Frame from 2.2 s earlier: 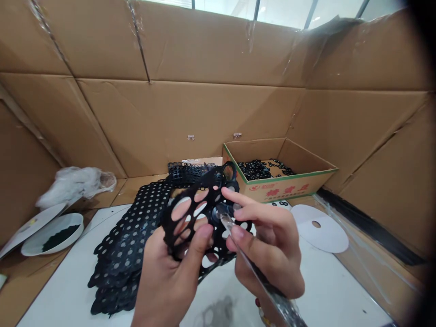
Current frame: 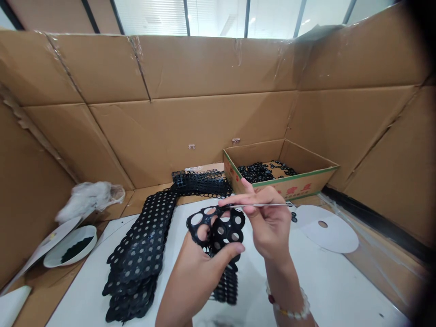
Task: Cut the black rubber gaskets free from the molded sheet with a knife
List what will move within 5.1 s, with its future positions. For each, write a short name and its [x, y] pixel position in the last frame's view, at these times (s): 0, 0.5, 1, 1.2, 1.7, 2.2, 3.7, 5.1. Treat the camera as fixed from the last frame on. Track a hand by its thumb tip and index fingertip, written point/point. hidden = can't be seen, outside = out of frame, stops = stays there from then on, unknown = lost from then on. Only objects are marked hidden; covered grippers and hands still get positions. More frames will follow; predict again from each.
black perforated rubber gasket sheet: [221, 236] [175, 235] [182, 254] [180, 260] [173, 243] [192, 235] [239, 273] [204, 248]
slim metal scalpel knife: [259, 205] [253, 240] [243, 295] [238, 295] [237, 297] [230, 258] [296, 241] [306, 173]
left hand: [237, 234]/[230, 216] [193, 220]/[180, 213] [197, 230]/[170, 205] [191, 230]/[163, 201] [196, 233]/[166, 204] [204, 230]/[189, 211] [255, 233]/[244, 227] [183, 193]/[177, 198]

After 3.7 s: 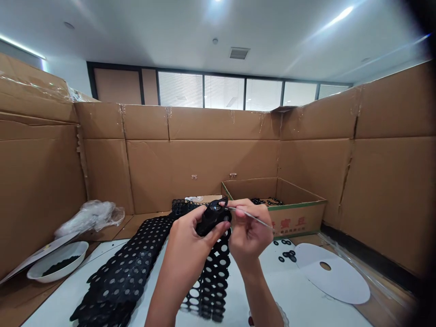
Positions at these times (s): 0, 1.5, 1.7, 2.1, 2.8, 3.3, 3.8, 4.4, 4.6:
black perforated rubber gasket sheet: [215, 254] [192, 253] [195, 218] [210, 245] [207, 231] [202, 236] [205, 250] [195, 233] [195, 229]
slim metal scalpel knife: [251, 216] [286, 196] [274, 198] [234, 193] [261, 194] [267, 226] [266, 246] [258, 276] [240, 260]
left hand: [228, 219]/[224, 221] [182, 200]/[177, 203] [192, 200]/[190, 201] [214, 215]/[206, 208] [220, 211]/[203, 200] [211, 228]/[192, 210] [210, 226]/[199, 217] [207, 233]/[193, 207] [211, 240]/[194, 206]
right hand: [238, 210]/[234, 213] [281, 190]/[281, 189] [269, 188]/[265, 191] [222, 193]/[222, 199] [247, 191]/[244, 196] [239, 220]/[251, 222] [237, 227]/[245, 231] [223, 234]/[216, 255] [218, 228]/[212, 252]

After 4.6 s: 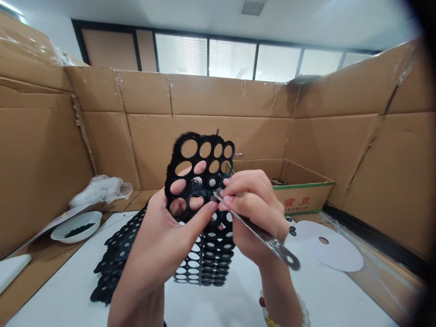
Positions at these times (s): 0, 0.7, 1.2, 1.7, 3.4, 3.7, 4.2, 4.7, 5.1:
black perforated rubber gasket sheet: [204, 200] [198, 227] [190, 193] [195, 200] [145, 190] [163, 187] [188, 192] [190, 180] [204, 206]
slim metal scalpel knife: [256, 229] [273, 199] [283, 181] [272, 247] [299, 167] [258, 181] [222, 216] [222, 205] [234, 210]
left hand: [221, 210]/[202, 177] [214, 199]/[214, 191] [211, 184]/[201, 181] [212, 188]/[200, 178] [151, 170]/[131, 177] [164, 174]/[147, 172] [194, 184]/[181, 173] [200, 190]/[190, 166] [207, 189]/[211, 166]

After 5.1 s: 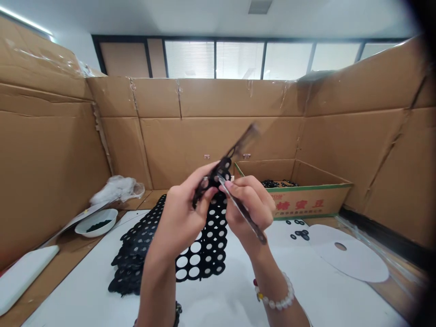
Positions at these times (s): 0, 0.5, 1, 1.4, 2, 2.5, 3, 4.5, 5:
black perforated rubber gasket sheet: [213, 204] [227, 207] [227, 205] [227, 209] [208, 199] [210, 190] [208, 191] [268, 197] [241, 196]
slim metal scalpel knife: [242, 209] [261, 190] [256, 184] [264, 179] [311, 169] [264, 183] [254, 205] hidden [284, 212]
left hand: [215, 188]/[219, 166] [233, 190]/[232, 169] [232, 189]/[220, 165] [232, 191]/[227, 174] [212, 183]/[201, 181] [214, 175]/[210, 171] [201, 169]/[204, 171] [240, 203]/[249, 177] [243, 198]/[238, 169]
right hand: [230, 188]/[223, 192] [246, 178]/[237, 179] [243, 176]/[235, 179] [246, 172]/[242, 181] [306, 164]/[304, 166] [239, 175]/[238, 173] [228, 193]/[229, 203] unknown

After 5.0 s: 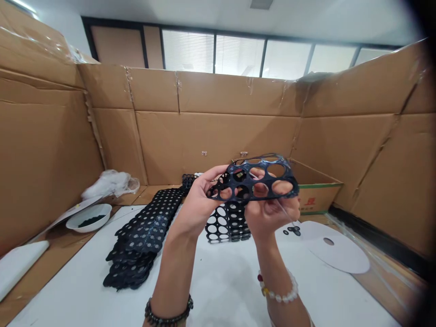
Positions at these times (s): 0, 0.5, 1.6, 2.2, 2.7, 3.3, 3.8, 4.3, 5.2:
black perforated rubber gasket sheet: [242, 193] [234, 201] [189, 179] [197, 189] [196, 190] [209, 177] [208, 173] [211, 182] [217, 200]
slim metal scalpel knife: [283, 209] [303, 176] [292, 168] [244, 210] [241, 238] [235, 223] [234, 205] [247, 202] [248, 178]
left hand: [244, 195]/[239, 166] [236, 203]/[237, 182] [194, 168]/[186, 179] [201, 168]/[202, 168] [201, 172]/[196, 189] [223, 201]/[207, 170] [225, 182]/[207, 170] [227, 186]/[211, 171] [233, 192]/[228, 176]
right hand: [252, 182]/[249, 187] [264, 169]/[281, 180] [277, 158]/[284, 171] [218, 194]/[225, 209] [215, 203]/[218, 226] [219, 192]/[219, 212] [225, 183]/[221, 194] [231, 182]/[228, 195] [242, 174]/[234, 179]

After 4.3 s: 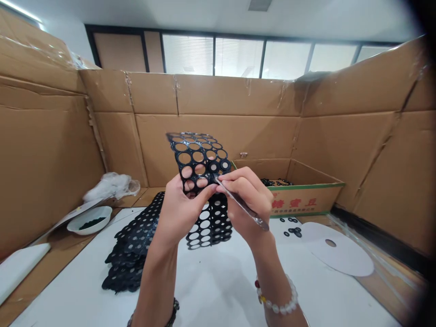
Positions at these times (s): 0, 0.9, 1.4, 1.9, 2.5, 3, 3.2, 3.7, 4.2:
black perforated rubber gasket sheet: [206, 183] [213, 202] [171, 195] [179, 207] [194, 197] [205, 183] [202, 180] [227, 212] [191, 210]
slim metal scalpel knife: [241, 203] [243, 179] [256, 200] [289, 253] [255, 270] [253, 257] [251, 231] [339, 186] [330, 167]
left hand: [222, 188]/[207, 173] [229, 194]/[224, 177] [173, 185]/[160, 181] [159, 178]/[181, 182] [213, 187]/[201, 159] [239, 207]/[242, 176] [235, 199]/[230, 160] [234, 203]/[227, 173] [204, 182]/[187, 178]
right hand: [225, 184]/[222, 197] [237, 176]/[229, 181] unknown

